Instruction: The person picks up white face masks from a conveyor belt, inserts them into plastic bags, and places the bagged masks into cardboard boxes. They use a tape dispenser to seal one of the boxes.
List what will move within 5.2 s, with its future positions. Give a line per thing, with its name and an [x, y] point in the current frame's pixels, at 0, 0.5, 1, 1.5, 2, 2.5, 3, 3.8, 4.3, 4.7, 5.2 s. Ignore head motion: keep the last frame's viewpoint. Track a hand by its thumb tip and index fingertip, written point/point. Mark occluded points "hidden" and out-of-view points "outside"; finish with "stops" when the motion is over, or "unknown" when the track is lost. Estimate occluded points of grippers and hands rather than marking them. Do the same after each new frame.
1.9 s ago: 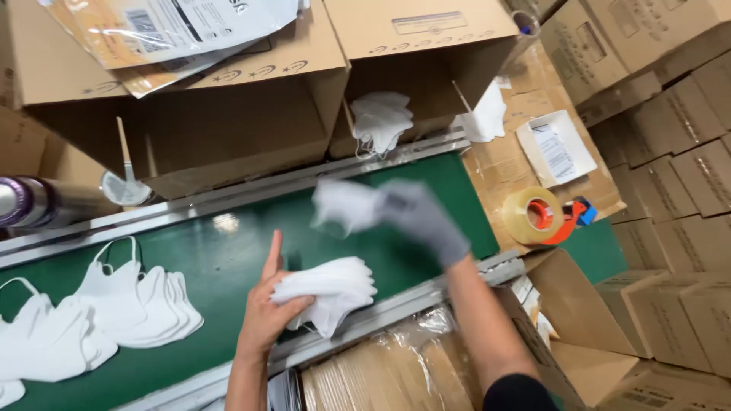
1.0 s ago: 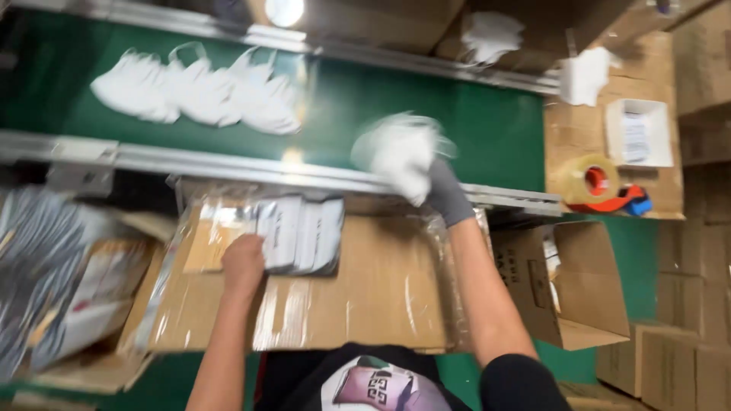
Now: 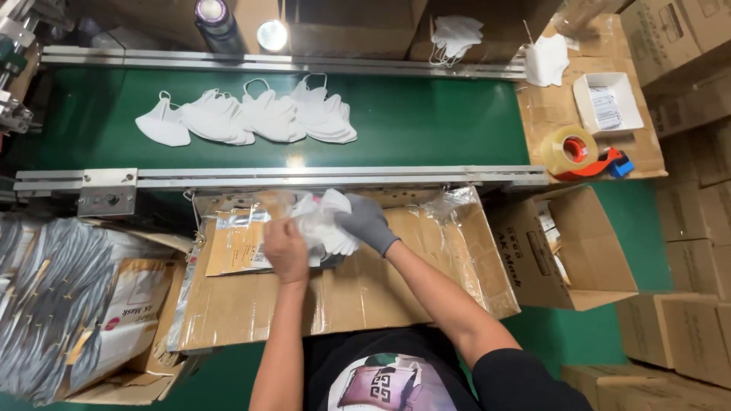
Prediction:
stack of white face masks: [324, 116] [324, 116] [324, 116] [324, 116] [324, 116] [324, 116] [378, 102] [396, 100] [389, 94] [310, 93] [325, 117]
AK Mask plastic bag: [258, 237] [300, 167] [342, 199] [337, 216] [361, 245] [348, 223] [373, 232] stops
left hand: [291, 223]/[289, 222] [300, 197]/[288, 184] [339, 209]/[319, 186] [324, 182]/[319, 184] [365, 219]/[356, 220] [324, 188]/[325, 203] [339, 126]/[335, 126] [298, 117]/[285, 112] [206, 107]/[198, 111] [295, 108]/[289, 103] [317, 130]/[300, 119]
right hand: [331, 214]/[338, 205] [341, 211]/[342, 202] [342, 220]/[337, 206] [337, 204]/[338, 209] [369, 226]/[362, 225] [386, 219]/[400, 224] [369, 112]/[396, 113] [396, 115]/[397, 102] [397, 109]/[400, 97] [341, 89]/[344, 75] [330, 138]/[331, 118]

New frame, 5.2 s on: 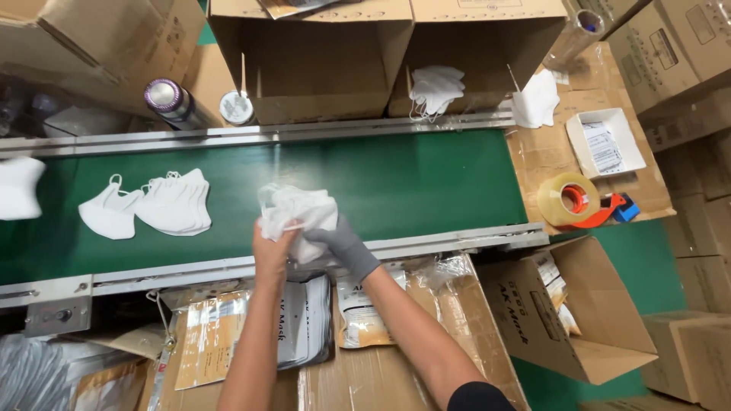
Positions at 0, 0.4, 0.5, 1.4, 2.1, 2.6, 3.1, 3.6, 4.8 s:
stack of white face masks: [299, 217] [298, 225] [298, 236] [299, 302] [328, 302] [296, 333] [321, 308] hidden hidden
AK Mask plastic bag: [238, 333] [238, 333] [238, 333] [241, 331] [233, 329] [235, 343] [282, 272] [317, 305] [379, 325]
left hand: [294, 222]/[275, 206] [308, 246]/[287, 212] [304, 250]/[289, 228] [280, 311]/[282, 306] [271, 303]/[272, 302] [273, 337]/[274, 335] [303, 327]/[287, 320] [317, 357]/[315, 346] [287, 297]/[279, 285]
right hand: [308, 233]/[309, 202] [309, 240]/[309, 199] [305, 241]/[305, 204] [315, 288]/[311, 270] [343, 287]/[345, 268] [309, 315]/[302, 305] [320, 304]/[327, 293] [327, 314]/[325, 286] [403, 292]/[404, 289]

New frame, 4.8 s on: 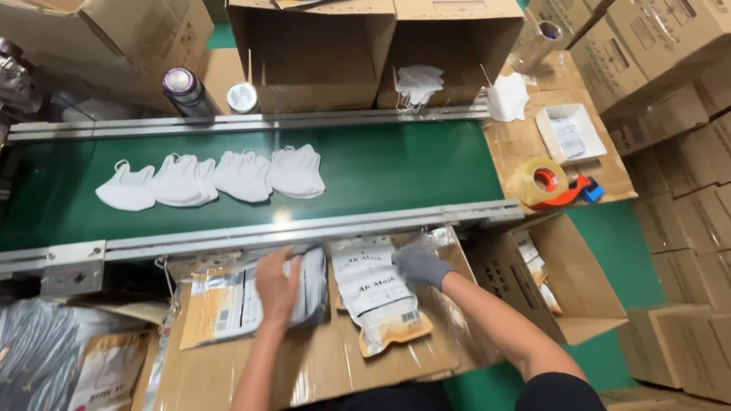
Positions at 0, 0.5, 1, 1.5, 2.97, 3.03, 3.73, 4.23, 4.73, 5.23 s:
stack of white face masks: [296, 172] [290, 177] [312, 166] [346, 169] [352, 211] [355, 204] [311, 134] [264, 144] [288, 170] [295, 190]
left hand: [297, 259]/[290, 249] [271, 184]/[245, 185] [321, 204]/[318, 197] [295, 193]/[291, 183] [326, 241]/[326, 238] [328, 229]/[325, 226] [301, 166]/[288, 159] [297, 177]/[280, 164] [293, 194]/[283, 181] [294, 229]/[286, 208]
right hand: [401, 269]/[401, 267] [294, 187]/[309, 183] [320, 179]/[323, 170] [351, 187]/[351, 175] [353, 231]/[352, 213] [358, 223]/[360, 203] [323, 152]/[324, 145] [303, 153]/[298, 145] [309, 186]/[317, 153] [305, 207]/[303, 181]

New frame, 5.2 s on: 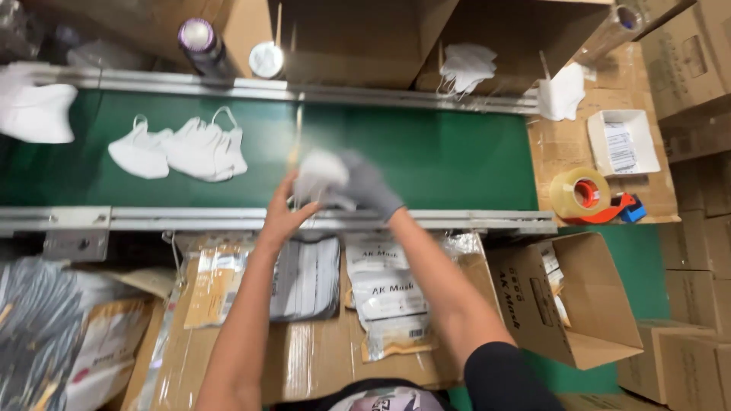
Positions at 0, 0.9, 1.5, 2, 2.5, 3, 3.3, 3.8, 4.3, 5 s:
stack of white face masks: [321, 179] [310, 244] [281, 263] [307, 263] [307, 264] [340, 244] hidden hidden hidden hidden
AK Mask plastic bag: [242, 283] [247, 282] [242, 290] [241, 293] [240, 293] [319, 205] [308, 225] [300, 281] [330, 297] [410, 253]
left hand: [312, 213]/[305, 189] [296, 264]/[285, 261] [295, 277]/[284, 266] [293, 275]/[286, 266] [293, 274]/[289, 269] [318, 260]/[304, 256] [316, 261]/[329, 256] [284, 253]/[285, 248] [313, 262]/[310, 261] [395, 344]/[399, 318]
right hand: [326, 192]/[327, 161] [327, 247]/[325, 233] [297, 262]/[291, 258] [325, 261]/[326, 251] [326, 265]/[322, 257] [340, 258]/[339, 240] [320, 256]/[324, 231] [331, 270]/[339, 262] [323, 286]/[325, 280] [439, 256]/[439, 240]

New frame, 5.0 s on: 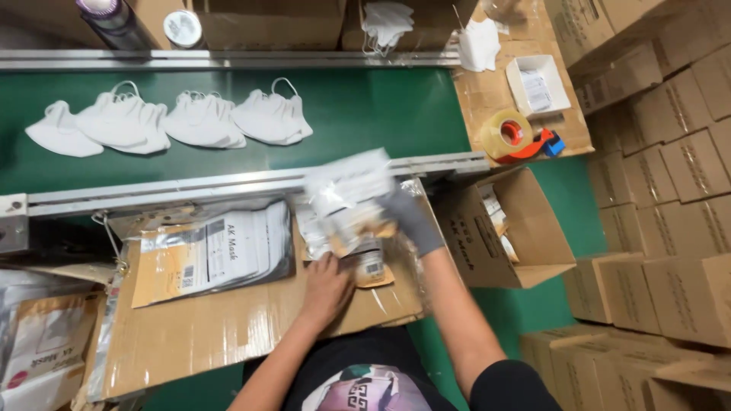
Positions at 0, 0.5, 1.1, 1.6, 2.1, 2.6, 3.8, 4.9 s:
stack of white face masks: [273, 118] [265, 113] [257, 95] [256, 97] [277, 82] [216, 116] [244, 145] [253, 191]
AK Mask plastic bag: [352, 200] [331, 222] stops
AK Mask plastic bag: [200, 257] [200, 257] [200, 257] [200, 257] [200, 257] [200, 257] [191, 270] [234, 155]
left hand: [354, 286]/[353, 261] [280, 187]/[278, 181] [247, 121]/[242, 122] [174, 122]/[172, 119] [143, 127]/[128, 133] [227, 147]/[202, 120] [228, 254]/[220, 257] [241, 213]/[229, 211]
right hand: [379, 198]/[378, 186] [280, 122]/[311, 122] [274, 97]/[271, 90] [268, 93]/[267, 88] [284, 81]/[283, 76] [231, 134]/[221, 95] [264, 161]/[265, 141] [263, 203]/[270, 194]

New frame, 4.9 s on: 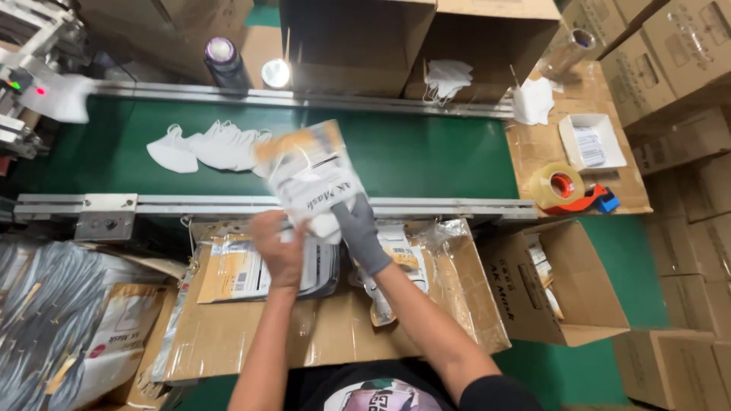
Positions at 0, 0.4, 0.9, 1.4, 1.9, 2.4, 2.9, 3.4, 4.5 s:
stack of white face masks: [228, 147] [228, 147] [228, 147] [228, 147] [228, 147] [228, 147] [280, 118] [285, 96] [303, 84]
AK Mask plastic bag: [308, 174] [319, 215] [308, 242] [304, 249] [389, 261] [377, 277] stops
left hand: [308, 221]/[299, 218] [307, 237]/[306, 235] [284, 214]/[284, 216] [288, 205]/[285, 213] [292, 218]/[293, 218] [325, 198]/[323, 192] [280, 148]/[272, 141] [287, 145]/[283, 146] [326, 161]/[320, 149]
right hand: [324, 217]/[332, 211] [326, 221]/[331, 198] [322, 233]/[335, 217] [336, 263]/[332, 256] [415, 260]/[406, 247] [360, 187]/[365, 180] [301, 136]/[318, 138] [317, 130]/[315, 126] [318, 136]/[319, 129]

